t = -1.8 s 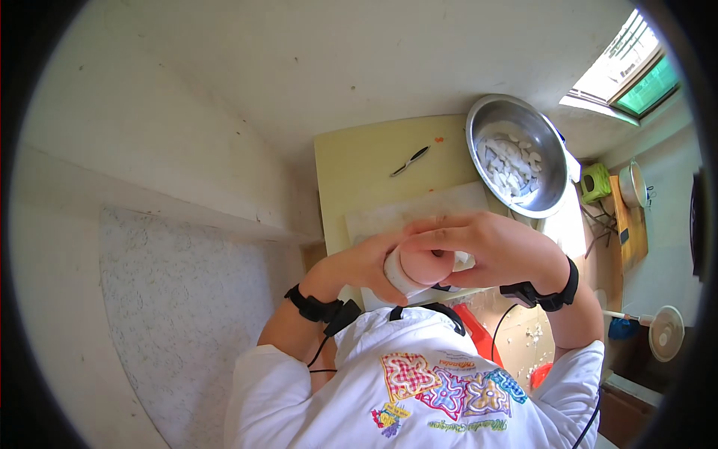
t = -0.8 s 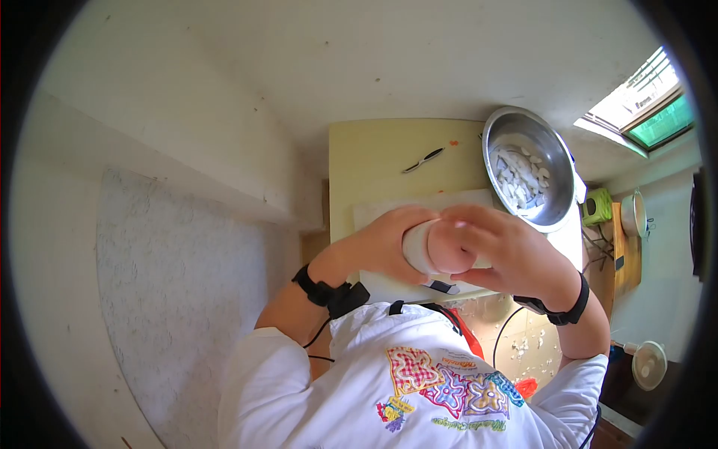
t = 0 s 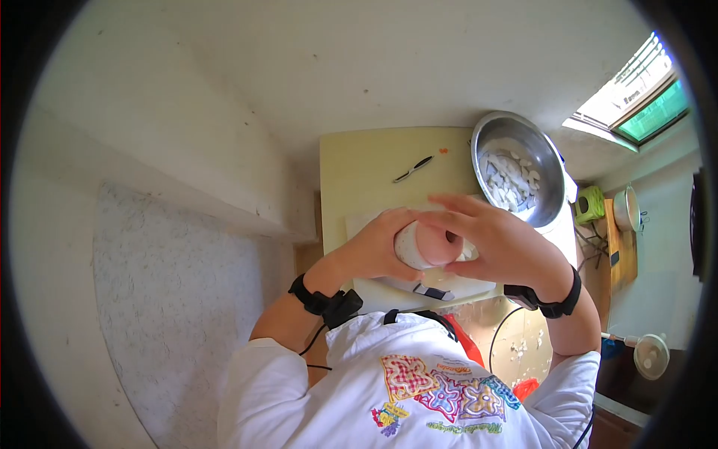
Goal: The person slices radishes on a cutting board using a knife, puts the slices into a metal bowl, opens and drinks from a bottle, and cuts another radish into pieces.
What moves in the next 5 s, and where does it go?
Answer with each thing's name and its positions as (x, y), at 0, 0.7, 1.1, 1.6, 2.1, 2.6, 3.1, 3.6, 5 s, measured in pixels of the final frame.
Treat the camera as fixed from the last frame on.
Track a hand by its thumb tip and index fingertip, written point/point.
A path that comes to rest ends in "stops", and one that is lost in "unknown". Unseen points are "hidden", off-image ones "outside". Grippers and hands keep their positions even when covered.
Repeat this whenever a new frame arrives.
white bottle with pink lid: (427, 244) (369, 178) (339, 131) (338, 136) stops
steel cleaver: (406, 285) (406, 285) (406, 285) (437, 229) (427, 266) (491, 286) (564, 317) (562, 333) (568, 339)
handful of white radish slices: hidden hidden (466, 244) (466, 244) (466, 244) (466, 244) (468, 243) (464, 245) (489, 184)
left hand: (419, 274)/(435, 222) (378, 194)/(377, 174) (351, 142)/(339, 126) (361, 200)/(346, 177) (346, 267)/(334, 237) (385, 268)/(370, 237) (472, 257)/(479, 237) (470, 252)/(478, 242) (508, 177)/(497, 181)
right hand: (450, 263)/(434, 206) (434, 227)/(437, 222) (484, 272)/(483, 290) (444, 295)/(456, 284) (433, 300)/(432, 287) (456, 311)/(467, 303) (510, 360)/(516, 361) (514, 379)/(516, 383) (513, 376)/(514, 382)

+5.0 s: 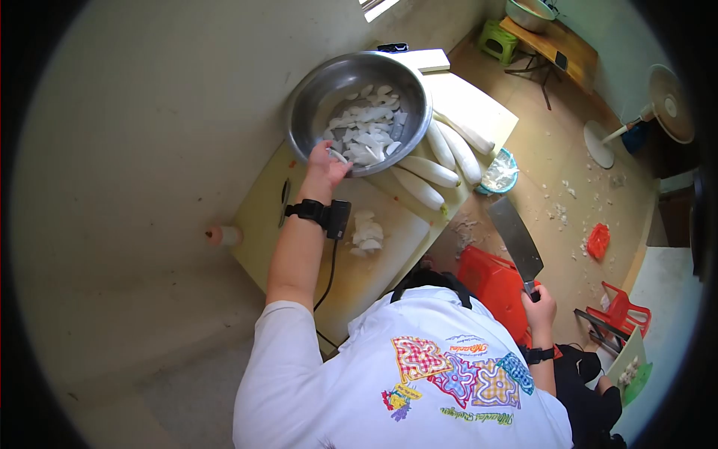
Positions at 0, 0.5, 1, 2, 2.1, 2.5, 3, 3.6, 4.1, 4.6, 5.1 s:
steel cleaver: (517, 241) (506, 238) (505, 240) (501, 246) (500, 247) (498, 247) (500, 246) (502, 242) (512, 249) (510, 248) (506, 241)
handful of white radish slices: (367, 232) (367, 232) (367, 232) (369, 237) (369, 237) (358, 228) (346, 234) (356, 179) (346, 149) hidden hidden
left hand: (329, 140)/(337, 146) (276, 145)/(333, 113) (336, 183)/(358, 181) (367, 244)/(373, 229) (366, 241)/(371, 228) (360, 232)/(361, 223) (346, 218)/(345, 211) (359, 157)/(364, 155) (336, 131)/(341, 134) (318, 124)/(326, 122) (361, 232)/(345, 214)

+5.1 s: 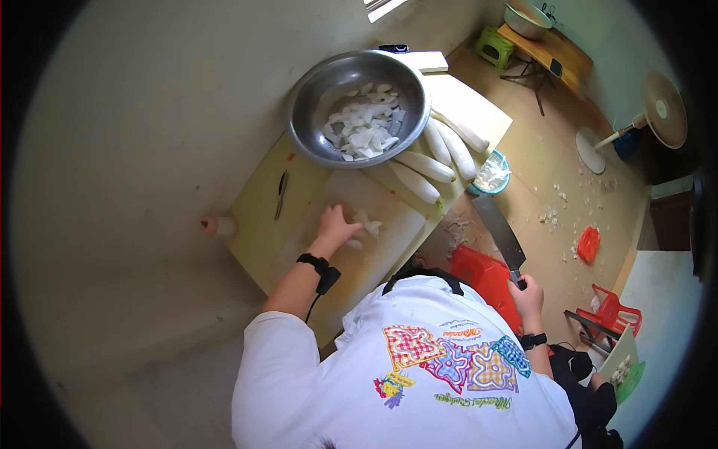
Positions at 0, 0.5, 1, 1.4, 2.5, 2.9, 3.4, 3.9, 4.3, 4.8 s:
steel cleaver: (499, 233) (491, 237) (498, 240) (500, 251) (500, 245) (503, 238) (505, 242) (511, 246) (511, 246) (510, 239)
white radish slice: hidden hidden hidden (356, 237) (356, 237) (356, 238) (356, 231) (343, 147) hidden hidden
left hand: (358, 224)/(343, 206) (378, 236)/(373, 221) (373, 238)/(372, 229) (362, 220)/(361, 213) (350, 237)/(349, 222) (350, 246)/(352, 234) (352, 237)/(349, 231) (348, 144)/(344, 142) (363, 194)/(359, 185) (365, 251)/(366, 238)
right hand: (510, 281)/(518, 286) (503, 284)/(511, 287) (507, 288)/(515, 291) (507, 298)/(516, 301) (502, 289)/(508, 296) (504, 282)/(509, 289) (505, 284)/(509, 291) (507, 287)/(511, 297) (507, 287)/(510, 297) (509, 280)/(512, 286)

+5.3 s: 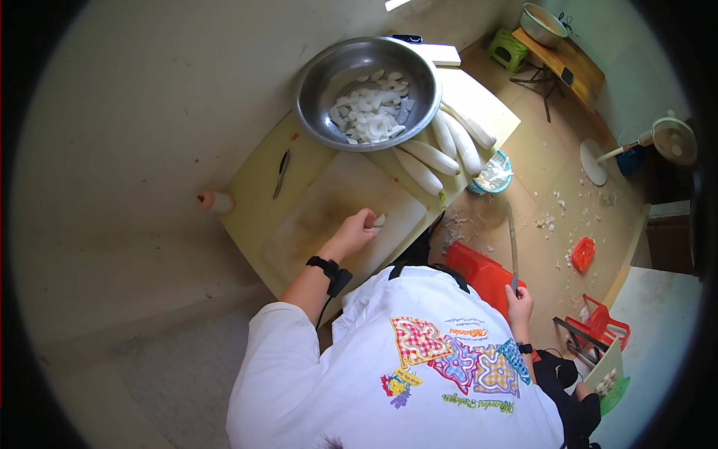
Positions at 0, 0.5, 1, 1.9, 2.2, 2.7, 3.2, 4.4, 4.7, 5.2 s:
steel cleaver: (513, 247) (514, 245) (517, 245) (528, 252) (525, 256) (503, 241) (434, 230) (348, 246) (345, 244) (346, 240)
long white radish: (418, 172) (418, 172) (418, 172) (423, 176) (403, 171) (363, 220) (333, 246) (333, 258) stops
left hand: (375, 233)/(374, 223) (384, 227)/(379, 221) (372, 116)/(361, 103) (418, 176)/(430, 167) (400, 177)/(408, 161) (371, 225)/(366, 209) (316, 255)/(309, 252) (330, 273)/(321, 263) (331, 272)/(321, 261) (340, 263)/(332, 247)
right hand: (508, 285)/(509, 294) (509, 286)/(511, 295) (512, 287)/(514, 297) (520, 295)/(523, 304) (517, 297)/(519, 307) (507, 287)/(511, 293) (462, 275)/(465, 279) (377, 278)/(383, 290) (377, 273)/(385, 289) (378, 269)/(391, 286)

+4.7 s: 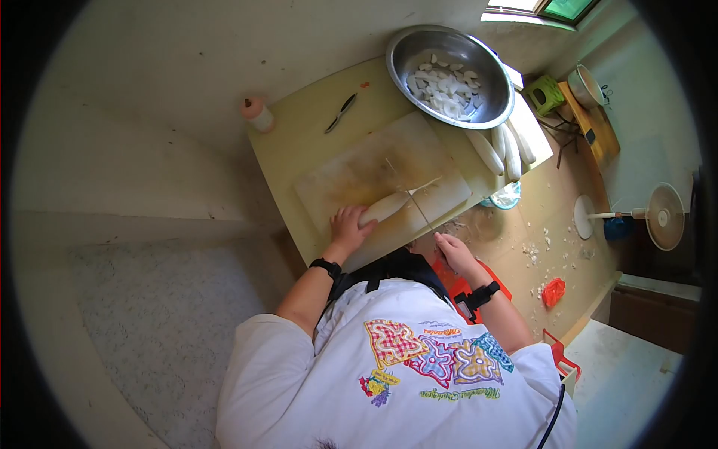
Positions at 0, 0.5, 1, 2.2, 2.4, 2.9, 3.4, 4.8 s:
long white radish: (379, 210) (383, 208) (386, 205) (385, 205) (368, 194) (352, 224) (351, 230) (372, 208)
left hand: (375, 223)/(366, 209) (389, 216)/(383, 197) (395, 213)/(391, 195) (392, 218)/(380, 201) (382, 200)/(361, 187) (346, 223)/(341, 224) (348, 228)/(339, 245) (371, 225)/(364, 203)
right hand: (437, 232)/(437, 250) (438, 228)/(443, 248) (433, 243)/(431, 242) (435, 236)/(435, 238) (441, 231)/(444, 234) (446, 219)/(456, 225) (443, 221)/(450, 227) (439, 226)/(445, 236)

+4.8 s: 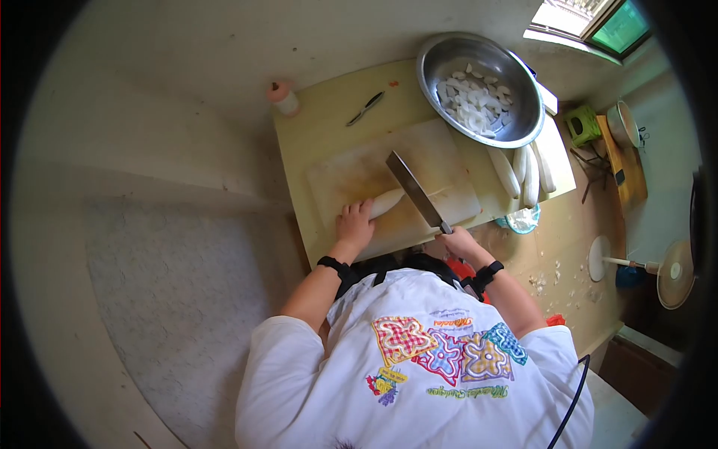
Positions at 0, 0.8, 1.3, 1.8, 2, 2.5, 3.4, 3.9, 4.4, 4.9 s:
steel cleaver: (415, 191) (396, 201) (388, 207) (383, 200) (386, 204) (382, 206) (389, 209) (392, 210) (400, 207) (388, 218)
left hand: (374, 222)/(371, 200) (380, 221)/(370, 201) (377, 224)/(363, 207) (372, 231)/(359, 219) (374, 232)/(361, 222) (363, 187)/(347, 169) (369, 166)/(368, 170) (378, 172)/(376, 175) (388, 166)/(385, 167) (363, 190)/(358, 195)
right hand: (438, 237)/(443, 248) (423, 251)/(431, 259) (417, 254)/(425, 261) (413, 243)/(423, 250) (414, 248)/(425, 257) (412, 248)/(424, 256) (412, 244)/(423, 252) (417, 247)/(422, 255) (424, 240)/(428, 246) (418, 244)/(421, 241)

